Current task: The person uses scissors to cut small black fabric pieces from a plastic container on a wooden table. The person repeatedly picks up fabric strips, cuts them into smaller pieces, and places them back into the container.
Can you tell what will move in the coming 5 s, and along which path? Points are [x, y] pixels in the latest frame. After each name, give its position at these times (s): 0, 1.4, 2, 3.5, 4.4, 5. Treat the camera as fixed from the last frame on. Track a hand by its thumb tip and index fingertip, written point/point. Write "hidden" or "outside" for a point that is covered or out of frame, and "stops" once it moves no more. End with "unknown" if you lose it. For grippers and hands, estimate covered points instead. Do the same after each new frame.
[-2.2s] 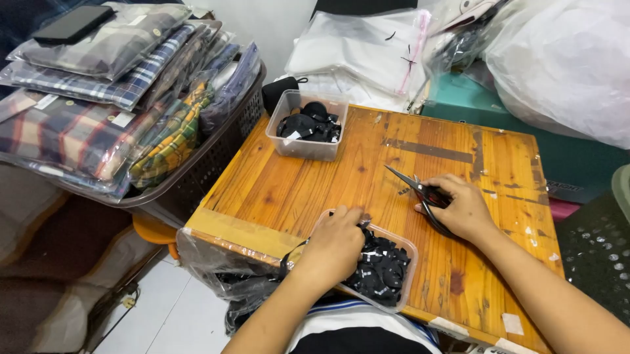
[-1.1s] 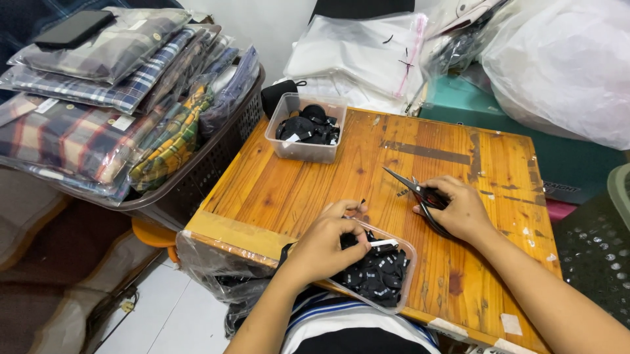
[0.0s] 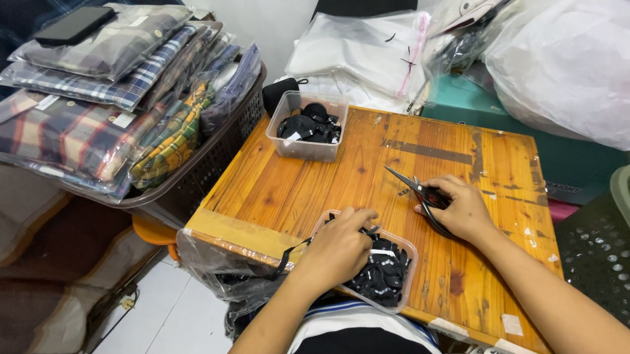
long black label ribbon: [289, 254] [304, 246] [317, 241] [347, 210] [341, 213] [289, 262]
short white-backed label strip: [382, 253] hidden hidden [375, 235] [363, 248] [370, 260]
left hand: [367, 247]/[356, 255] [378, 248]/[371, 250] [381, 246]/[388, 247] [372, 241]/[364, 240] stops

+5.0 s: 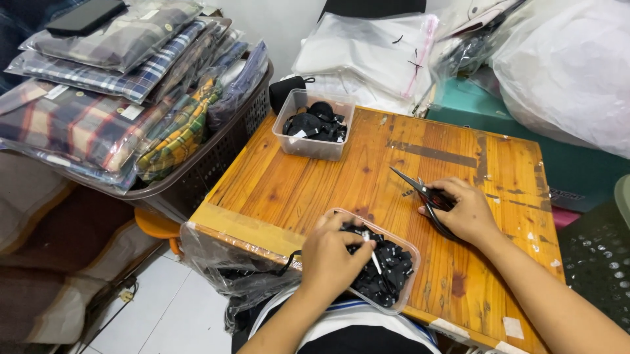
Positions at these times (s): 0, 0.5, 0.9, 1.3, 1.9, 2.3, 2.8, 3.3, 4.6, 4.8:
black scissors: [426, 193] [427, 193] [453, 188] [417, 239] [433, 235] [433, 228] [433, 254] [424, 257] [401, 272] [403, 272]
shallow plastic container of cut black labels: [368, 261] [366, 260] [366, 247] [358, 245] stops
long black label ribbon: [293, 257] [307, 214] [288, 224] [393, 286] [397, 269] [389, 263] [339, 263] [339, 247] [351, 254] [351, 253]
short white-backed label strip: [374, 258] [357, 239] stops
left hand: [375, 243]/[367, 241] [358, 257]/[332, 212] [346, 257]/[311, 211] [369, 301]/[389, 321] [390, 280]/[409, 297] [381, 277]/[383, 273] [351, 257]/[358, 252] [336, 252]/[340, 257] [350, 255]/[358, 259] [348, 255]/[356, 258]
right hand: [420, 210]/[428, 188] [421, 210]/[429, 188] [436, 195]/[446, 176] [404, 247]/[396, 247] [406, 264]/[424, 242] [406, 252]/[423, 231] [445, 295]/[419, 272] [426, 278]/[414, 274] [396, 285]/[411, 291] [392, 285]/[411, 292]

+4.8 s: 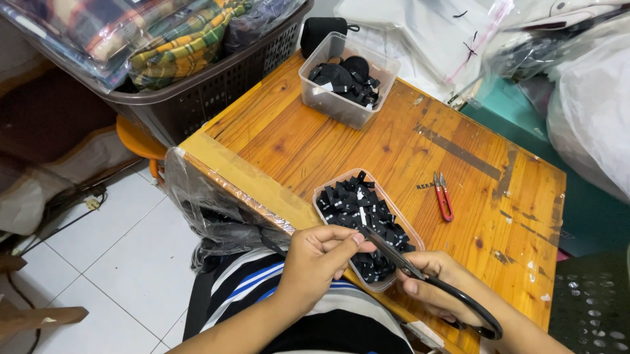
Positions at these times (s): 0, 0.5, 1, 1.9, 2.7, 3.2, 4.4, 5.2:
black scissors: [413, 270] [413, 271] [432, 260] [459, 260] [428, 283] [422, 278] [426, 267] [426, 280]
long black label ribbon: [362, 234] [362, 232] [373, 238] [376, 248] [368, 234] [367, 234] [376, 274] [365, 230]
left hand: [359, 236]/[366, 242] [361, 238]/[369, 239] [365, 237]/[370, 244] [377, 255]/[383, 262] [366, 241]/[376, 244] [367, 242]/[377, 245] [398, 276]/[404, 279] [360, 240]/[368, 236]
right hand: [399, 282]/[414, 293] [396, 283]/[412, 293] [408, 276]/[416, 276] [449, 303]/[442, 272] [410, 301]/[431, 300] [400, 286]/[421, 299] [394, 274]/[397, 276] [413, 320]/[410, 299]

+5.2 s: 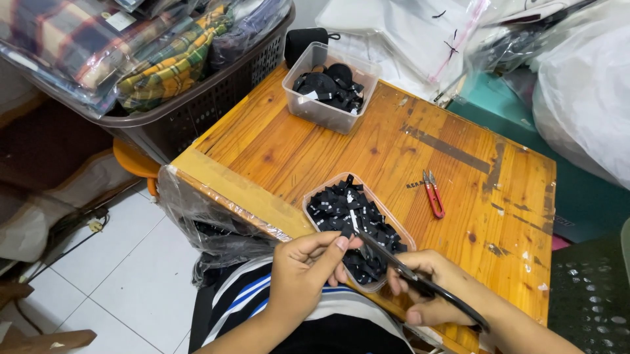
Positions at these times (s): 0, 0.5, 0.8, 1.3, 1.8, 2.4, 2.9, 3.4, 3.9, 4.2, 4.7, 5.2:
black scissors: [411, 277] [410, 282] [412, 282] [408, 282] [410, 279] [415, 265] [421, 255] [422, 281] [413, 281] [418, 281] [422, 280] [415, 282]
long black label ribbon: [348, 233] [349, 239] [351, 240] [352, 237] [353, 236] [373, 269] [376, 269] [345, 232] [348, 236] [345, 234] [343, 234] [355, 244]
left hand: [343, 243]/[352, 238] [347, 244]/[360, 248] [350, 244]/[363, 253] [351, 242]/[363, 254] [352, 242]/[366, 250] [379, 273]/[378, 240] [385, 284]/[379, 266] [343, 243]/[345, 241] [347, 244]/[350, 251] [344, 242]/[346, 247] [340, 242]/[345, 243] [354, 251]/[359, 255]
right hand: [399, 318]/[398, 298] [396, 320]/[401, 303] [387, 309]/[406, 305] [381, 298]/[408, 304] [381, 295]/[410, 305] [381, 276]/[380, 271] [389, 263]/[390, 266] [438, 336]/[400, 303] [412, 298]/[393, 303] [414, 299]/[400, 306] [416, 297]/[403, 306] [405, 303]/[402, 308]

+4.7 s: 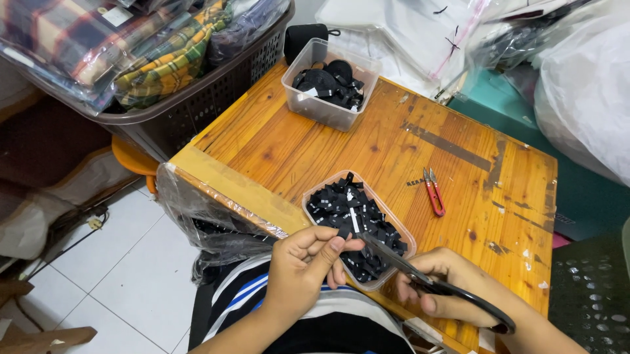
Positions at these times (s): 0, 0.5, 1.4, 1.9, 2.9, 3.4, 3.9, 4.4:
black scissors: [423, 280] [416, 282] [409, 278] [420, 261] [418, 281] [411, 283] [408, 282] [406, 280]
long black label ribbon: [344, 233] [355, 243] [354, 240] [375, 262] [341, 226] [350, 237] stops
left hand: [341, 241]/[345, 242] [354, 250]/[359, 254] [356, 247]/[364, 256] [370, 268]/[371, 266] [336, 241]/[345, 232] [348, 245]/[361, 247] stops
right hand: [417, 297]/[404, 305] [406, 303]/[403, 308] [387, 294]/[412, 305] [388, 269]/[385, 265] [427, 332]/[412, 301] [402, 325]/[406, 303] [381, 295]/[406, 304] [377, 294]/[407, 304]

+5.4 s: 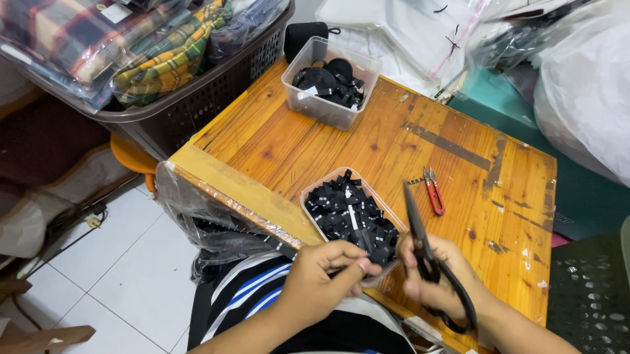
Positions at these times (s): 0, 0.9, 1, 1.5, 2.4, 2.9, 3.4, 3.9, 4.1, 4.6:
black scissors: [425, 256] [405, 282] [404, 281] [403, 281] [422, 267] [432, 253] [408, 282] [404, 283] stops
long black label ribbon: [343, 268] [351, 238] [352, 237] [352, 236] [372, 265] [385, 266] [341, 225] [350, 238] stops
left hand: [367, 264]/[368, 266] [350, 243]/[359, 251] [351, 243]/[358, 251] [351, 244]/[359, 250] [378, 276]/[380, 253] [372, 271]/[374, 274] [338, 236]/[342, 234] [351, 246]/[355, 250] [352, 246]/[355, 254] [355, 246]/[358, 255]
right hand: [403, 285]/[412, 270] [376, 305]/[410, 300] [377, 296]/[405, 300] [375, 294]/[402, 304] [385, 275]/[381, 270] [407, 266]/[403, 266] [410, 338]/[403, 304] [394, 319]/[399, 307] [385, 297]/[399, 303] [380, 292]/[403, 303]

